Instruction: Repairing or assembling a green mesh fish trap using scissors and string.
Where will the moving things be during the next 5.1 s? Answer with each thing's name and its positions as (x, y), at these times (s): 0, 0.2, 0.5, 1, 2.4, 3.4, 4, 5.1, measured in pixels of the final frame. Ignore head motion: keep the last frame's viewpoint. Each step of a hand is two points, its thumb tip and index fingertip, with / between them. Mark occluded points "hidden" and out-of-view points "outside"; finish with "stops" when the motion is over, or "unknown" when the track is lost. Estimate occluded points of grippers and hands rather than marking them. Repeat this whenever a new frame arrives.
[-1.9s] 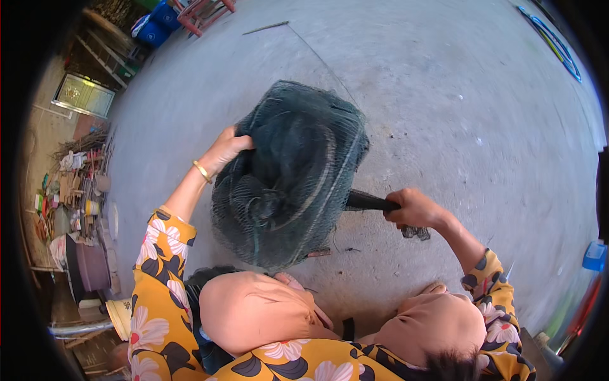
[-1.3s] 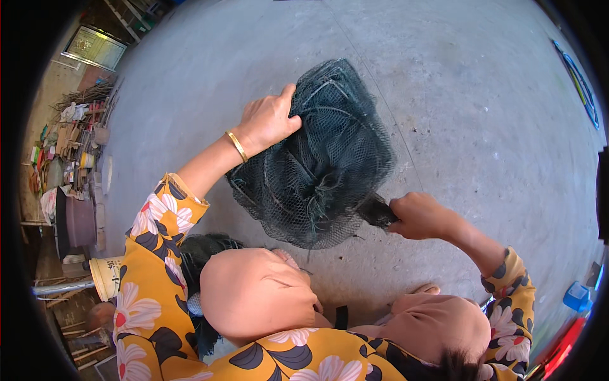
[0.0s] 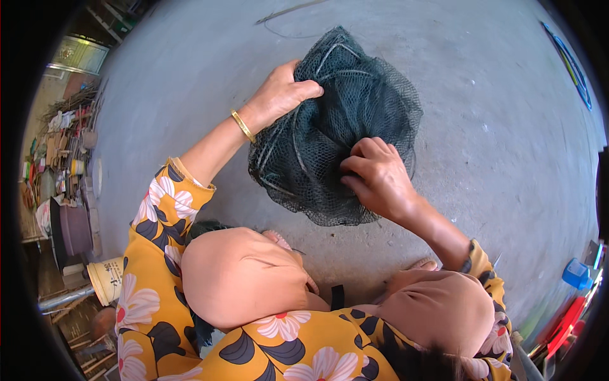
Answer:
green mesh fish trap: (335, 131) (324, 126) (294, 125) (329, 135) (365, 150) (349, 149) (344, 143) (351, 143)
left hand: (318, 88)/(315, 77) (315, 86)/(308, 69) (286, 82)/(272, 68) (245, 101)/(223, 84) (397, 142)/(403, 141) (399, 140)/(404, 139) (395, 120)/(400, 119) (406, 138)/(410, 138)
right hand: (351, 182)/(347, 166) (355, 173)/(352, 160) (368, 169)/(368, 162) (447, 160)/(447, 157) (483, 255)/(482, 251) (433, 295)/(433, 296) (450, 230)/(448, 226) (420, 181)/(416, 179)

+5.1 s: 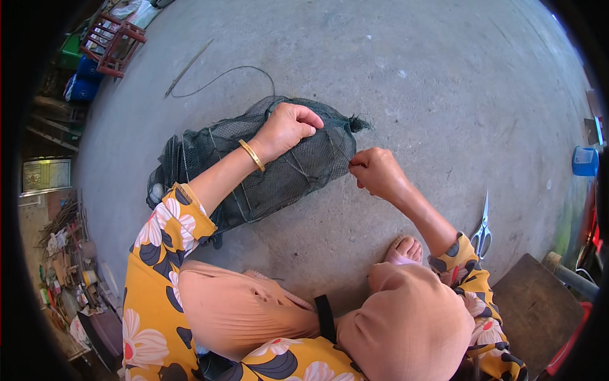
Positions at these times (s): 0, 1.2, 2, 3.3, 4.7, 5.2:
thin dark needle: hidden hidden hidden (491, 150) (466, 138) (466, 138)
thin green thread: hidden hidden hidden hidden (348, 155) (352, 170)
left hand: (313, 130)/(320, 127) (313, 135)/(321, 132) (329, 155)/(336, 148) (323, 148)/(334, 146) (339, 153)/(339, 146) (355, 176)/(358, 182)
right hand: (355, 168)/(352, 168) (349, 162)/(347, 160) (344, 136)/(342, 140) (499, 148)/(494, 151) (350, 159)/(353, 162) (352, 158)/(353, 163)

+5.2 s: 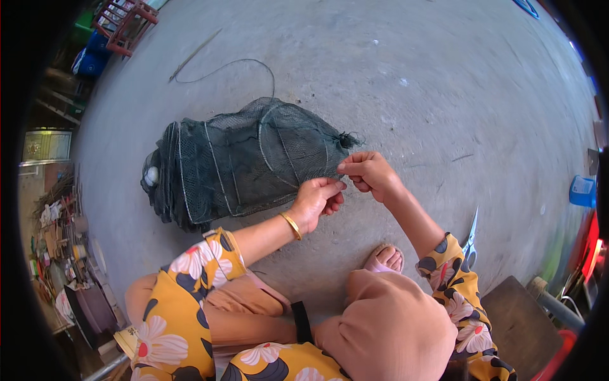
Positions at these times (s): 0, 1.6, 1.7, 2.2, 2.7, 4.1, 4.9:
thin green thread: (342, 177) (319, 193) (320, 197) (303, 185) (296, 181) (315, 182) (312, 182)
left hand: (344, 184)/(346, 189) (311, 196)/(315, 197) (313, 195)/(316, 196) (303, 186)/(302, 186) (295, 183)/(294, 182) (310, 184)/(309, 183) (310, 186)/(307, 184)
right hand: (342, 166)/(344, 170) (326, 193)/(325, 194) (327, 196)/(325, 195) (309, 185)/(309, 182) (300, 181)/(300, 181) (319, 183)/(317, 183) (317, 180)/(316, 181)

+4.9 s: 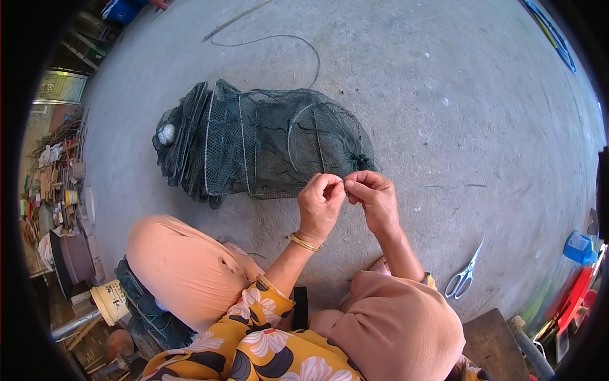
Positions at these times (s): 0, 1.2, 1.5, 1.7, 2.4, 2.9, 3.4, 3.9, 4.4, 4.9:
thin green thread: (344, 181) (357, 188) (359, 191) (361, 192) (377, 185) (381, 187) (413, 177) (404, 175) (383, 220) hidden
left hand: (340, 184)/(338, 182) (353, 186)/(354, 188) (356, 189)/(359, 189) (357, 190)/(360, 190) (356, 200)/(358, 204) (357, 198)/(357, 201) (352, 194)/(356, 198) (356, 194)/(366, 200) (359, 203)/(372, 204) (337, 190)/(348, 192)
right hand: (349, 180)/(348, 181) (364, 190)/(367, 185) (366, 196)/(367, 191) (368, 196)/(368, 191) (371, 207)/(371, 208) (365, 228)/(364, 227) (470, 189)/(472, 183) (475, 187)/(475, 183) (398, 229)/(392, 240) (438, 252)/(431, 255)

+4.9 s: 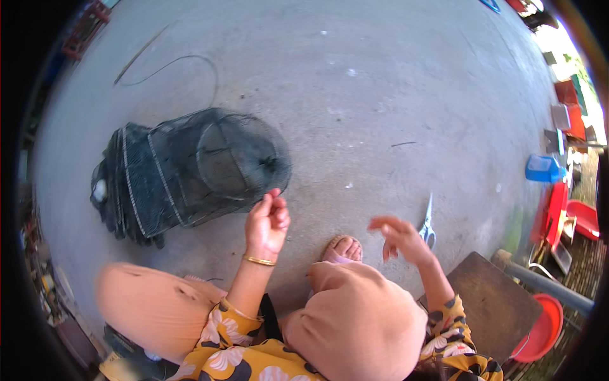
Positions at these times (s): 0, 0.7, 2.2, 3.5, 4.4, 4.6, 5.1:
green mesh fish trap: (252, 142) (252, 142) (252, 142) (195, 167) stops
thin dark needle: (403, 144) (400, 145) (327, 152) (298, 185) (280, 178) (282, 179) hidden
thin green thread: hidden hidden (307, 195) (314, 169) hidden hidden (316, 181)
left hand: (268, 192)/(279, 191) (313, 213)/(321, 213) (289, 216)/(285, 204) (274, 180)/(273, 176) (276, 177)/(274, 172) (284, 181)/(282, 174) (282, 179)/(278, 177)
right hand: (388, 222)/(383, 227) (404, 139)/(405, 145) (312, 174)/(313, 180) (307, 194)/(312, 192) (292, 191)/(295, 187) (296, 186)/(294, 174) (347, 167)/(348, 156)

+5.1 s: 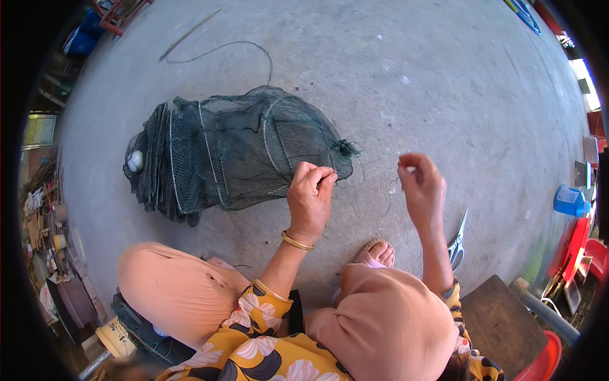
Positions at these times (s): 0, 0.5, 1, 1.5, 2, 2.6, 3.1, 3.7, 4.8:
thin dark needle: hidden hidden hidden hidden hidden hidden hidden (385, 161) (334, 187)
thin green thread: (366, 181) (380, 177) (395, 172) hidden hidden (346, 181) (353, 187) (355, 179) (363, 176)
left hand: (334, 175)/(331, 173) (335, 178)/(334, 175) (330, 177)/(329, 173) (336, 178)/(336, 175) (335, 183)/(333, 179) (340, 184)/(336, 181) (344, 195)/(344, 191) (330, 184)/(328, 180) (327, 176)/(328, 173)
right hand: (398, 172)/(401, 161) (343, 161)/(343, 164) (439, 163)/(439, 164) (556, 266)/(556, 254) (385, 202)/(387, 176) (355, 175)/(347, 183) (364, 194)/(358, 198) (376, 167)/(371, 168) (337, 195)/(330, 197)

